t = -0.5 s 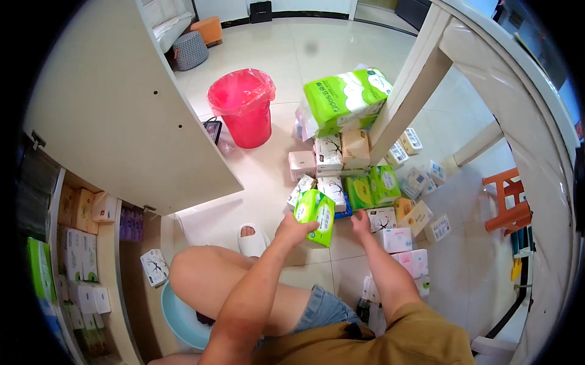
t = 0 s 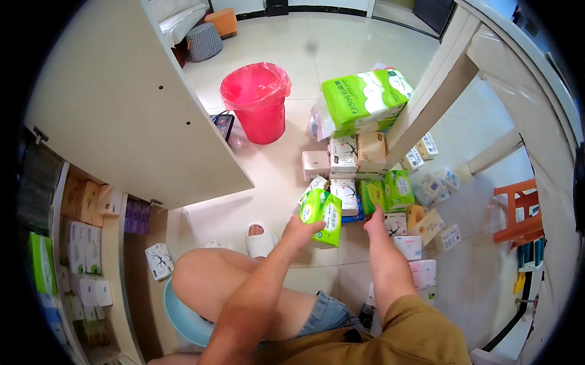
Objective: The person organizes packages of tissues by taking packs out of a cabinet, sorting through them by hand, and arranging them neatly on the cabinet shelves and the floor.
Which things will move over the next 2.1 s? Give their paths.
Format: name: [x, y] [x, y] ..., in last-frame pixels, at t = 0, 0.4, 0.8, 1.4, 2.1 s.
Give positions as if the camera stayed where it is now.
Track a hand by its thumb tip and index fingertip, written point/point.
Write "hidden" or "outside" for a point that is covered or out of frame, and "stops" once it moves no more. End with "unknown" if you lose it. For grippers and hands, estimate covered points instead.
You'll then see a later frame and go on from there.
bright green tissue pack with white label: [322, 216] [321, 216] [317, 215] [296, 207] [121, 241]
green tissue pack with yellow label: [372, 195] [372, 194] [372, 191] [372, 200] [183, 181]
left hand: [324, 222]/[318, 218] [323, 222]/[317, 218] [320, 220]/[312, 217] [299, 215]/[284, 213] [119, 263]/[128, 245]
right hand: [376, 201]/[373, 202] [375, 194]/[368, 192] [371, 192]/[366, 193] [376, 210]/[373, 207] [210, 210]/[191, 184]

